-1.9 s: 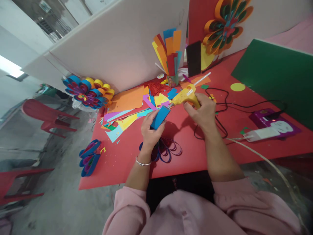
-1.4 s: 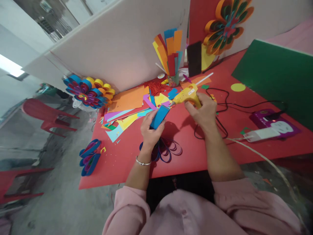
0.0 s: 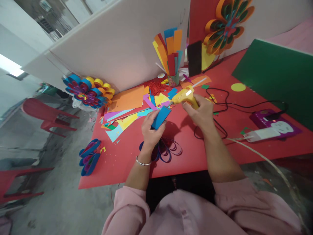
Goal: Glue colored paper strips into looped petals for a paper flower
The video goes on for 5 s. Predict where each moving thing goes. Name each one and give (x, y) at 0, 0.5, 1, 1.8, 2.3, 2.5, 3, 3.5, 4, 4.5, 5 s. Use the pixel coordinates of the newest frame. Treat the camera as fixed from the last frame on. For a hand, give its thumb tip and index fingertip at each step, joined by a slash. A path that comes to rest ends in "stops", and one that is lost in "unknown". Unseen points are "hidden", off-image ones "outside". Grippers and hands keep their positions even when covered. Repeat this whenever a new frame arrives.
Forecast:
yellow hot glue gun: (185, 95) (184, 97) (186, 95) (188, 94) (189, 93) (189, 93) (189, 93) (190, 93) (188, 94) (192, 92) (191, 93)
looped paper petal cluster with blue edges: (161, 117) (158, 116) (159, 116) (159, 116) (163, 118) (161, 117) (164, 119) (162, 115) (159, 112) stops
right hand: (183, 103)/(191, 107) (182, 104)/(191, 108) (183, 103)/(191, 104) (184, 102)/(192, 98) (185, 102)/(190, 100) (185, 101)/(191, 100) (185, 102)/(191, 101) (184, 101)/(193, 99) (182, 102)/(192, 101) (185, 100)/(196, 95) (185, 101)/(196, 95)

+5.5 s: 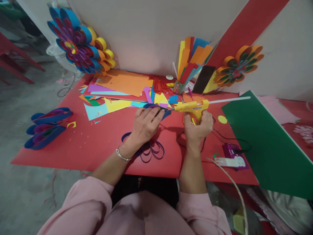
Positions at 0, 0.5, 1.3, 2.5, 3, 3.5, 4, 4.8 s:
yellow hot glue gun: (194, 107) (196, 107) (199, 108) (198, 107) (198, 107) (203, 107) (194, 113) (194, 118)
looped paper petal cluster with blue edges: (160, 110) (160, 109) (158, 112) (160, 118) (160, 119) (162, 119) (161, 121) (158, 117)
left hand: (159, 118)/(165, 111) (158, 118)/(165, 111) (161, 118)/(159, 107) (164, 120)/(161, 110) (164, 120)/(161, 110) (164, 119)/(162, 111) (162, 117)/(161, 110) (157, 110)/(156, 108)
right hand: (186, 113)/(197, 110) (188, 113)/(200, 111) (191, 112)/(200, 112) (189, 114)/(201, 112) (189, 114)/(202, 111) (194, 112)/(205, 110) (192, 116)/(200, 116) (168, 114)/(169, 108)

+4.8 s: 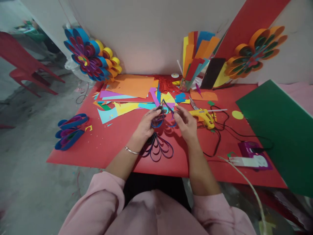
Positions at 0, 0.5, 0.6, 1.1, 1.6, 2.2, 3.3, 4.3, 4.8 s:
looped paper petal cluster with blue edges: (164, 117) (162, 121) (162, 122) (159, 123) (159, 123) (160, 118) (165, 115) (164, 113) (163, 112)
left hand: (162, 111)/(162, 108) (164, 113)/(163, 109) (164, 113)/(163, 110) (163, 112)/(161, 109) (164, 112)/(162, 109) (156, 104)/(156, 108) (161, 109)/(160, 106) (164, 111)/(160, 107) (164, 112)/(159, 106)
right hand: (174, 114)/(175, 107) (167, 118)/(168, 112) (167, 119)/(167, 112) (163, 122)/(164, 113) (164, 121)/(164, 112) (174, 114)/(170, 108) (170, 114)/(172, 106) (166, 119)/(166, 117) (165, 121)/(165, 116)

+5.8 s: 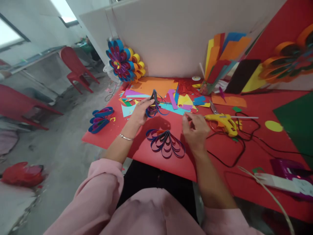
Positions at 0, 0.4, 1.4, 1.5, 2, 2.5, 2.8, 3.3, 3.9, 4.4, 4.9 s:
looped paper petal cluster with blue edges: (155, 106) (169, 108) (185, 117) (184, 118) (183, 126) (182, 125) (181, 126) (189, 117) (188, 118) (182, 136) (180, 146)
fan of looped purple and blue paper petals: (165, 143) (165, 143) (167, 143) (167, 144) (171, 144) (170, 144) (170, 144) (170, 144) (167, 144) (161, 132) (160, 132)
left hand: (157, 100)/(155, 101) (168, 106)/(164, 102) (156, 130)/(156, 132) (157, 132)/(158, 134) (166, 136)/(166, 137) (166, 137)/(167, 138) (166, 137)/(168, 139) (166, 136)/(167, 138) (167, 137)/(167, 139) (162, 134)/(162, 135) (179, 154)/(172, 137)
right hand: (186, 117)/(184, 113) (179, 121)/(179, 116) (190, 118)/(187, 118) (189, 118)/(187, 118) (190, 120)/(188, 121) (186, 125)/(187, 125) (186, 125)/(185, 125) (195, 118)/(192, 118) (194, 119)/(191, 120) (188, 135)/(186, 136) (184, 150)/(181, 151)

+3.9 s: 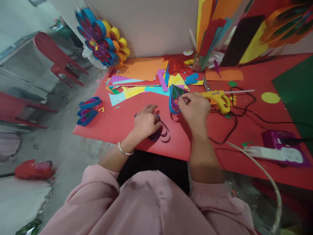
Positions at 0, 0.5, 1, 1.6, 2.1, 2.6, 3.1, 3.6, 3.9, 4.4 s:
looped paper petal cluster with blue edges: (177, 99) (170, 118) (167, 128) (162, 140) (166, 139) (166, 137) (161, 130) (160, 131) (159, 135) (159, 136)
fan of looped purple and blue paper petals: (157, 129) (150, 117) (147, 117) (147, 117) (147, 117) (151, 118) (151, 113) stops
left hand: (157, 122)/(157, 123) (152, 119)/(151, 120) (165, 137)/(159, 120) (159, 138)/(158, 129) (143, 120)/(143, 121) (152, 119)/(152, 121) stops
right hand: (183, 99)/(180, 100) (176, 117)/(175, 118) (171, 133)/(168, 133) (173, 142)/(176, 131) (174, 139)/(174, 133) (173, 135)/(171, 132) (170, 127)/(167, 128) (167, 128)/(163, 127) (167, 132)/(164, 126) (165, 127)/(164, 130)

